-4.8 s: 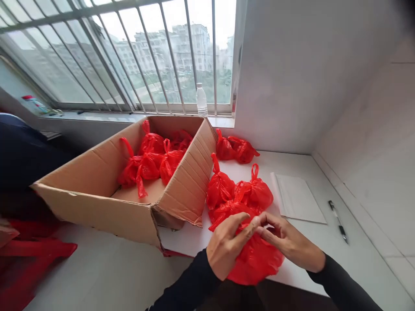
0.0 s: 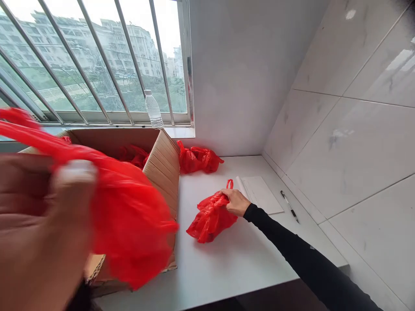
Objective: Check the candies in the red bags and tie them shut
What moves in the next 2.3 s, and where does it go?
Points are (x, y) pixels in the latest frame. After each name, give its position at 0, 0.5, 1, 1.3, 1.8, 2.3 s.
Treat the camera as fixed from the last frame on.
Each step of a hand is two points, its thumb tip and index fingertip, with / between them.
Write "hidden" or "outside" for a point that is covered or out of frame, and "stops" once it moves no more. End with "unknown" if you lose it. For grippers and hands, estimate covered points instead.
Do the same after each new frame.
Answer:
pair of tied red candy bags: (213, 216) (231, 170) (231, 168) (237, 165) stops
knotted red candy bag: (188, 160) (188, 160) (186, 162) (200, 191) (229, 247) (240, 252)
right hand: (220, 204)/(219, 201) (231, 160)/(230, 158) (229, 158)/(233, 151) (220, 184)/(212, 176) (249, 235)/(238, 222) (252, 238)/(251, 231)

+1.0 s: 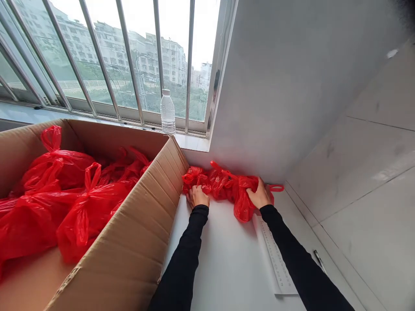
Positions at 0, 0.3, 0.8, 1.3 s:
pair of tied red candy bags: (250, 198) (258, 196) stops
knotted red candy bag: (195, 182) (208, 237) outside outside
left hand: (208, 185)/(203, 181) (217, 252)/(216, 262) outside outside
right hand: (249, 186)/(255, 177) (239, 231)/(229, 216) outside outside

